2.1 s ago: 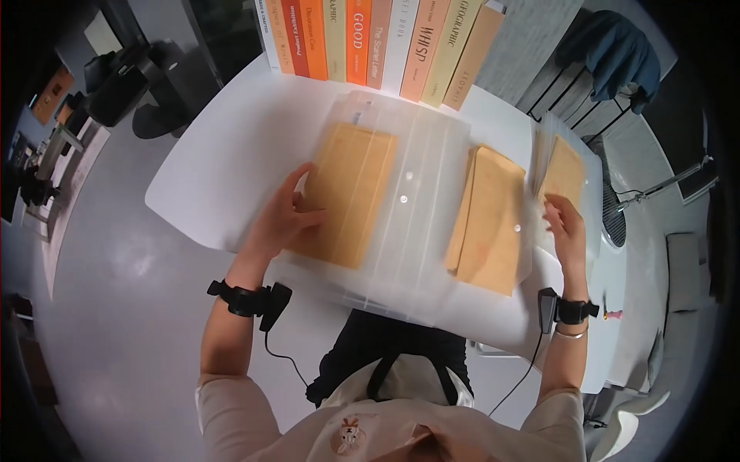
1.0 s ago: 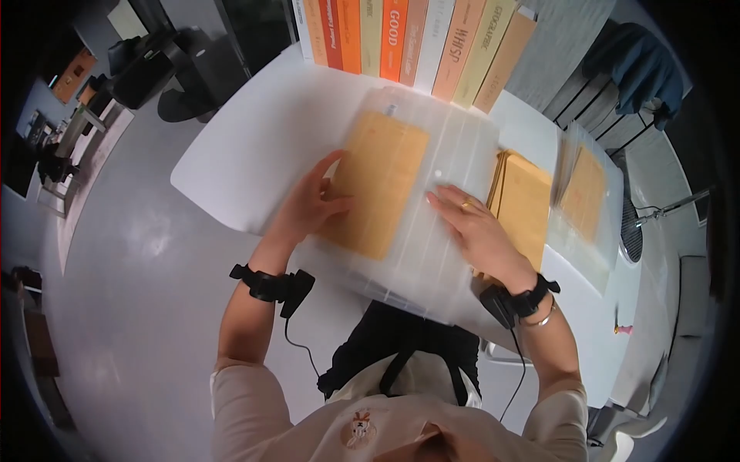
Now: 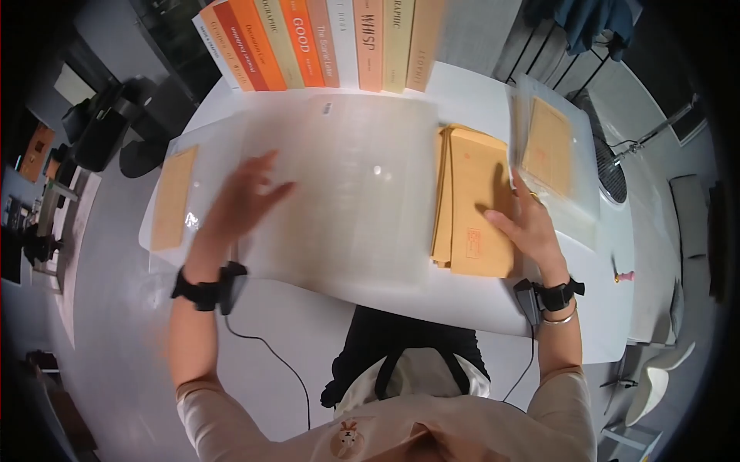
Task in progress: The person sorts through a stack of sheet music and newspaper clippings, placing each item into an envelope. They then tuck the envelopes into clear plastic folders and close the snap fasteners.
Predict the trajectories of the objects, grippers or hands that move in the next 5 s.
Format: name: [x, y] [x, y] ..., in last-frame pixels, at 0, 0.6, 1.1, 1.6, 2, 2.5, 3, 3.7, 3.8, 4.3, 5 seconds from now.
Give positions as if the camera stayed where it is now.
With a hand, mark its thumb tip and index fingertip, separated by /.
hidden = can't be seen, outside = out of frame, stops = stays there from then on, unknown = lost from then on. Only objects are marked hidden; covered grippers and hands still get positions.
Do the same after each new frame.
clear striped plastic snap folder: [353, 191] [367, 184] [363, 186] [356, 185] [351, 179] [369, 182] [380, 207] [387, 221] [390, 223] [389, 218] [380, 213]
bunch of tan paper envelopes: [480, 202] [508, 201] [575, 178] [501, 234] [504, 231] [482, 215] [374, 191] [380, 190] [380, 190] [380, 190] [373, 187]
left hand: [285, 188]/[271, 153] [413, 172]/[411, 163] [451, 253]/[459, 230] [414, 220]/[406, 186] [404, 201]/[394, 163] [412, 211]/[419, 202] [452, 265]/[465, 242] [394, 252]/[393, 213] [393, 251]/[393, 213] [386, 244]/[390, 215] [334, 239]/[313, 223]
right hand: [490, 216]/[516, 173] [524, 198]/[522, 193] [583, 180]/[576, 170] [516, 214]/[507, 203] [519, 211]/[511, 200] [496, 199]/[486, 184] [412, 187]/[400, 180] [526, 226]/[506, 212] [485, 241]/[464, 221] [435, 248]/[427, 220] [458, 224]/[452, 196]

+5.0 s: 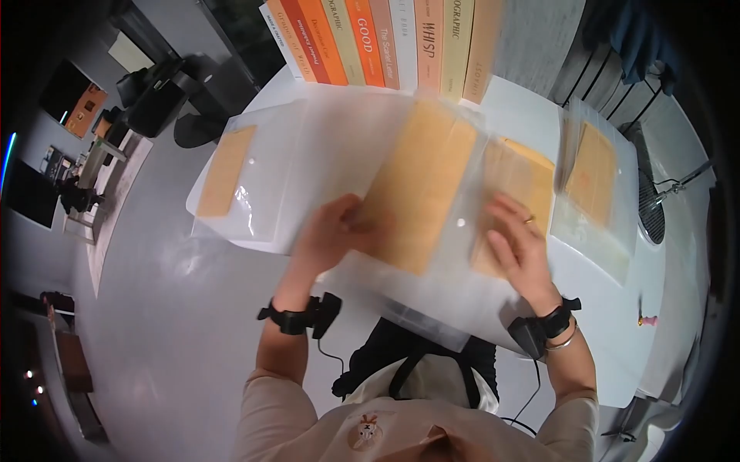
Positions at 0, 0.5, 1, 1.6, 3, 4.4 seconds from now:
clear striped plastic snap folder: [422, 214] [244, 177] [252, 179] stops
grid-printed CLEAR BAG snap folder: hidden [395, 181] [395, 181] [395, 181] [398, 188] [433, 216]
bunch of tan paper envelopes: [419, 187] [219, 170] [228, 174] stops
bunch of tan paper envelopes: [515, 206] [515, 206] [514, 213] [526, 208] [523, 237] [418, 206]
left hand: [375, 230]/[358, 213] [191, 201]/[190, 189] [442, 230]/[452, 191] [503, 195]/[503, 195] [462, 244]/[468, 215] [388, 196]/[353, 146]
right hand: [494, 235]/[492, 207] [542, 209]/[561, 182] [538, 217]/[545, 211] [547, 211]/[538, 206] [538, 222]/[533, 214] [457, 191]/[445, 173]

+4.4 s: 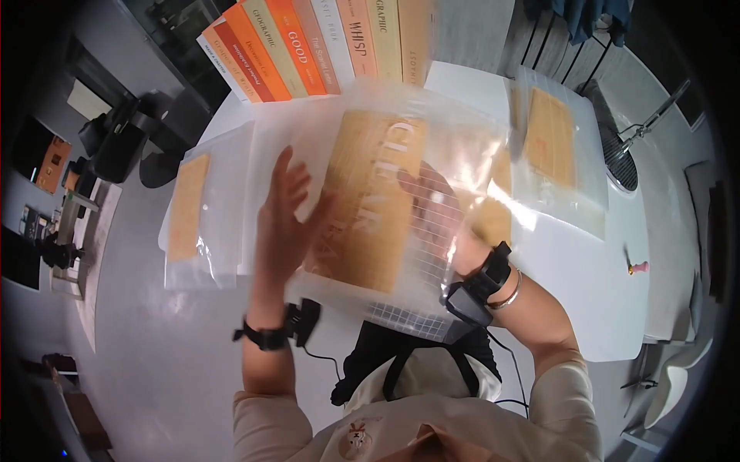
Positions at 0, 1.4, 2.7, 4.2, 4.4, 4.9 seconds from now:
grid-printed CLEAR BAG snap folder: [391, 210] [350, 207] [189, 201] [205, 209] stops
bunch of tan paper envelopes: [368, 202] [312, 209] [151, 209] [180, 216] stops
bunch of tan paper envelopes: [491, 202] [491, 202] [491, 202] [477, 184] [474, 177] [477, 167]
left hand: [334, 198]/[295, 157] [301, 207]/[286, 183] [140, 207]/[134, 186] [451, 202]/[446, 183] [442, 192]/[438, 176] [448, 181]/[444, 171]
right hand: [403, 180]/[391, 165] [391, 229]/[382, 200] [457, 178]/[449, 157] [507, 184]/[507, 173] [511, 179]/[505, 178] [525, 170]/[513, 171]

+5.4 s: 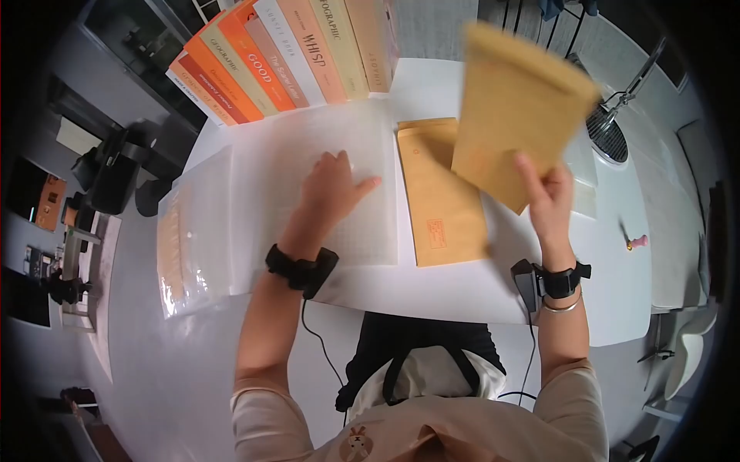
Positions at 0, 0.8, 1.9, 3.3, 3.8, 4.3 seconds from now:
grid-printed CLEAR BAG snap folder: [324, 185] [336, 190] [335, 195] [316, 206] [315, 212] [321, 216]
bunch of tan paper envelopes: [517, 115] [504, 120] [461, 152] [410, 162] [343, 186] [391, 224]
left hand: [372, 183]/[342, 161] [412, 212]/[414, 194] [380, 217]/[380, 199] [359, 237]/[316, 188] [355, 232]/[347, 196] [358, 253]/[353, 222]
right hand: [518, 159]/[515, 160] [505, 162]/[503, 162] [472, 169]/[474, 177] [470, 144]/[454, 135] [420, 157]/[406, 153] [433, 205]/[424, 196]

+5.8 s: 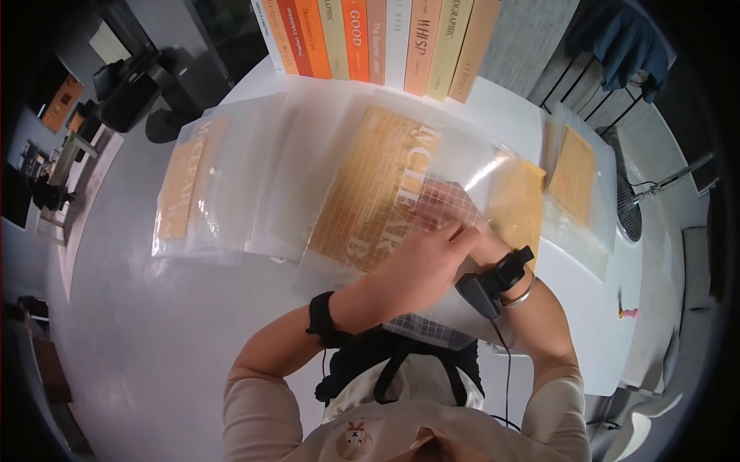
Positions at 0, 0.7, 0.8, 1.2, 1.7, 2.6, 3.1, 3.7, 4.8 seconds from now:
grid-printed CLEAR BAG snap folder: [399, 210] [407, 218] [405, 219] [404, 215] [396, 216] [399, 219] [238, 158] [222, 179] [222, 179]
bunch of tan paper envelopes: [373, 188] [380, 202] [378, 202] [374, 198] [370, 196] [370, 197] [205, 145] [196, 178] [196, 178]
tan paper envelope: [517, 210] [517, 210] [517, 210] [517, 210] [517, 210] [517, 210] [517, 210] [517, 210] [586, 200]
left hand: [456, 256]/[471, 245] [371, 227]/[361, 179] [363, 220]/[344, 167] [352, 210]/[334, 182] [349, 204]/[341, 189] [350, 205]/[346, 187] [178, 160]/[181, 142] [367, 219]/[372, 186] [469, 261]/[475, 222]
right hand: [442, 206]/[430, 200] [486, 228]/[478, 217] [535, 219]/[530, 209] [481, 249]/[470, 222] [472, 246]/[442, 226] [472, 248]/[441, 225] [547, 219]/[554, 203] [535, 226]/[549, 215] [608, 208]/[604, 193]

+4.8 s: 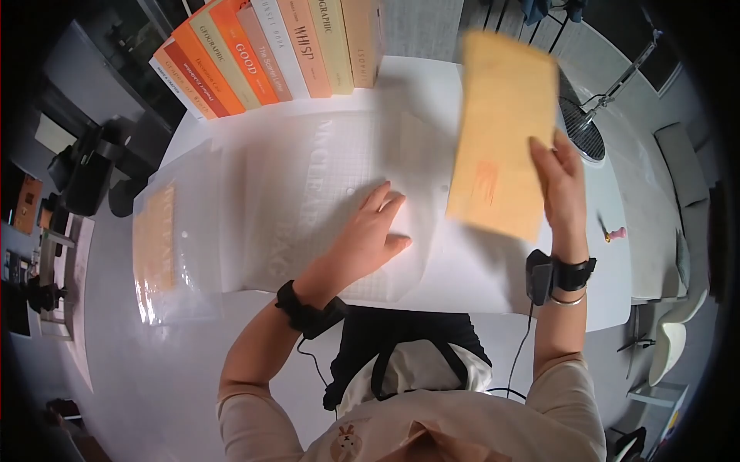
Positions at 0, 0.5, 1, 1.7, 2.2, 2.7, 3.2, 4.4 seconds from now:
grid-printed CLEAR BAG snap folder: [330, 204] [323, 207] [324, 205] [342, 226] [338, 225] [355, 227] [352, 227] [174, 245]
tan paper envelope: [504, 136] [461, 221] [433, 211] [327, 222] [311, 221] [327, 226] [330, 226] [146, 251]
left hand: [409, 240]/[405, 200] [369, 222]/[379, 195] [378, 212]/[386, 202] [291, 227]/[260, 195] [272, 211]/[257, 198] [276, 215]/[271, 207] [288, 223]/[275, 197] [124, 257]/[122, 246]
right hand: [536, 136]/[529, 121] [480, 211]/[469, 172] [454, 202]/[440, 189] [391, 234]/[366, 217] [374, 229]/[353, 207] [521, 167]/[509, 160] [401, 230]/[388, 206] [420, 206]/[407, 180]

